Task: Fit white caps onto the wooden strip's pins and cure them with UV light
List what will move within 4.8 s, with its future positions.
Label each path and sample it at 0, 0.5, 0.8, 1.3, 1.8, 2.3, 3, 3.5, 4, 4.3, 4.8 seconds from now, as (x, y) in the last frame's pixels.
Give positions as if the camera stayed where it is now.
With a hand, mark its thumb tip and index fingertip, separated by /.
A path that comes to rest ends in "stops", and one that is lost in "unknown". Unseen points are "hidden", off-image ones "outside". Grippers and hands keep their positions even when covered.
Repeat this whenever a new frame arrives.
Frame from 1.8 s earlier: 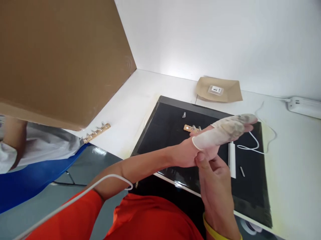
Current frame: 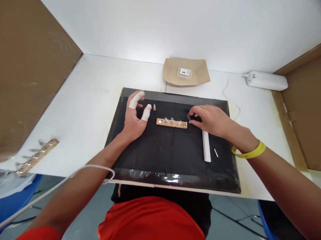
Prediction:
left hand: (150, 107)/(145, 92) (150, 107)/(145, 92) (150, 107)/(144, 92) (149, 106)/(144, 92) (149, 106)/(145, 92) (149, 105)/(145, 92) (150, 106)/(144, 92) (149, 105)/(144, 92) (152, 114)/(150, 105) (153, 113)/(152, 106) (152, 112)/(153, 108)
right hand: (191, 120)/(189, 116) (190, 120)/(187, 116) (195, 121)/(192, 118) (194, 122)/(194, 118) (193, 124)/(195, 120) (189, 126)/(189, 121) (187, 125)/(186, 121) (195, 129)/(192, 118) (226, 145)/(215, 140) (219, 149)/(220, 145) (218, 150)/(216, 155)

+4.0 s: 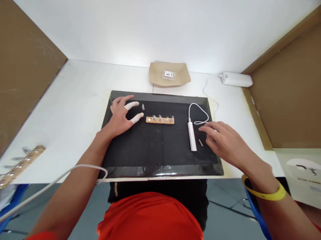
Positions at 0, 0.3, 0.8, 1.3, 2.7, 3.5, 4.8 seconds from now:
clear nail tip on a metal peg: (143, 107) (143, 107) (143, 107) (144, 107) (152, 120) (161, 138) (163, 139)
small white stick: (201, 143) (201, 142) (201, 142) (210, 140) (175, 126) (180, 133) hidden
left hand: (141, 114)/(139, 106) (143, 113)/(141, 107) (142, 113)/(143, 108) (142, 111)/(143, 108) (153, 122)/(154, 122) (163, 138)/(164, 139) (166, 139)/(166, 140)
right hand: (208, 135)/(199, 131) (202, 139)/(204, 136) (203, 141)/(202, 145) (211, 141)/(210, 141) (175, 128)/(172, 127) (174, 148)/(163, 147) unknown

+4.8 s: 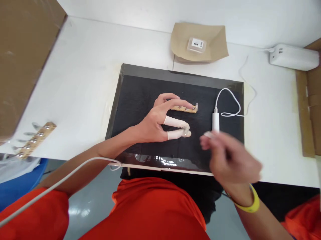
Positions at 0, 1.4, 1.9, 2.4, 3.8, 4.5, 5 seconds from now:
clear nail tip on a metal peg: (186, 131) (186, 125) (185, 127) (181, 122) (150, 96) (148, 97) (151, 95)
small white stick: hidden (191, 145) (188, 140) (183, 138) (228, 128) stops
white handheld UV lamp: (216, 125) (216, 125) (216, 125) (216, 125) (225, 133) (227, 136) (224, 137)
white charging cable: (235, 114) (235, 114) (235, 114) (235, 114) (242, 113) stops
left hand: (186, 130)/(187, 131) (184, 124)/(185, 124) (184, 124)/(184, 126) (183, 117)/(178, 116) (154, 101)/(148, 91) (152, 100)/(149, 95) (152, 96)/(151, 100)

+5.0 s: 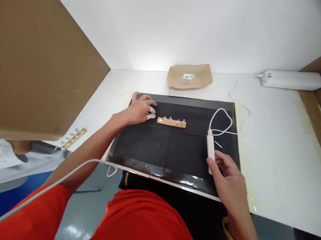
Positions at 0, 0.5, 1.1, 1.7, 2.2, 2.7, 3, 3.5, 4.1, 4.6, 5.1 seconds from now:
clear nail tip on a metal peg: (150, 113) (149, 113) (148, 112) (148, 111) (150, 110) (151, 109) (151, 109) (151, 110) (150, 106) stops
left hand: (151, 113)/(152, 116) (152, 115)/(152, 113) (147, 110)/(148, 113) (152, 109)/(151, 105) unknown

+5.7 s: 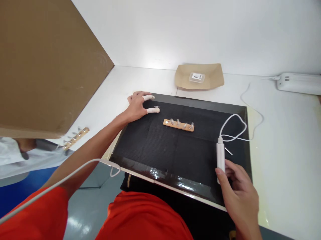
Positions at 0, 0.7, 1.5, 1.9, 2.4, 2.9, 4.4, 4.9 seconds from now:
white handheld UV lamp: (221, 161) (220, 161) (221, 161) (243, 165) (250, 168) (248, 168) (247, 169) (261, 175)
white charging cable: (240, 134) (240, 134) (240, 134) (236, 138) (239, 138) (236, 138) (237, 138) (245, 140)
left hand: (159, 110)/(156, 100) (160, 109)/(156, 99) (157, 118)/(154, 100) (143, 119)/(141, 108) (157, 120)/(157, 108) (156, 118)/(157, 109) (155, 120)/(155, 117) (142, 127)/(144, 124)
right hand: (217, 167)/(218, 160) (217, 167)/(219, 161) (217, 167)/(219, 160) (240, 167)/(238, 161) (248, 171)/(245, 163) (243, 171)/(242, 166) (243, 171)/(242, 166) (252, 176)/(248, 165)

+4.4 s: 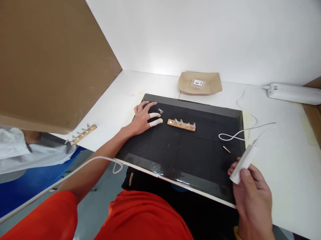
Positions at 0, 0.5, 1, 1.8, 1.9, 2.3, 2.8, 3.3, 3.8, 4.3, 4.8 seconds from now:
white handheld UV lamp: (243, 164) (255, 168) (249, 164) (226, 151) (227, 146) (217, 150) (214, 160) (216, 163) stops
white charging cable: (234, 137) (241, 138) (276, 153) (263, 138) (270, 135) (248, 138) (248, 144) (249, 146) (249, 146) (248, 145) (255, 147)
left hand: (160, 120)/(160, 117) (148, 126)/(149, 123) (192, 153)/(197, 144) (243, 165)/(248, 161) (242, 162)/(248, 157) (236, 176)/(245, 157) (222, 192)/(234, 178) (226, 193)/(236, 178) (229, 194)/(229, 177) (230, 191)/(233, 175) (231, 191)/(240, 165)
right hand: (240, 166)/(239, 163) (247, 168)/(244, 161) (231, 162)/(237, 154) (204, 157)/(203, 159) (210, 161)/(209, 160) (245, 161)/(243, 158) (222, 155)/(216, 155) (225, 157)/(229, 171) (229, 156)/(228, 166) (231, 154)/(230, 165) (238, 154)/(237, 165)

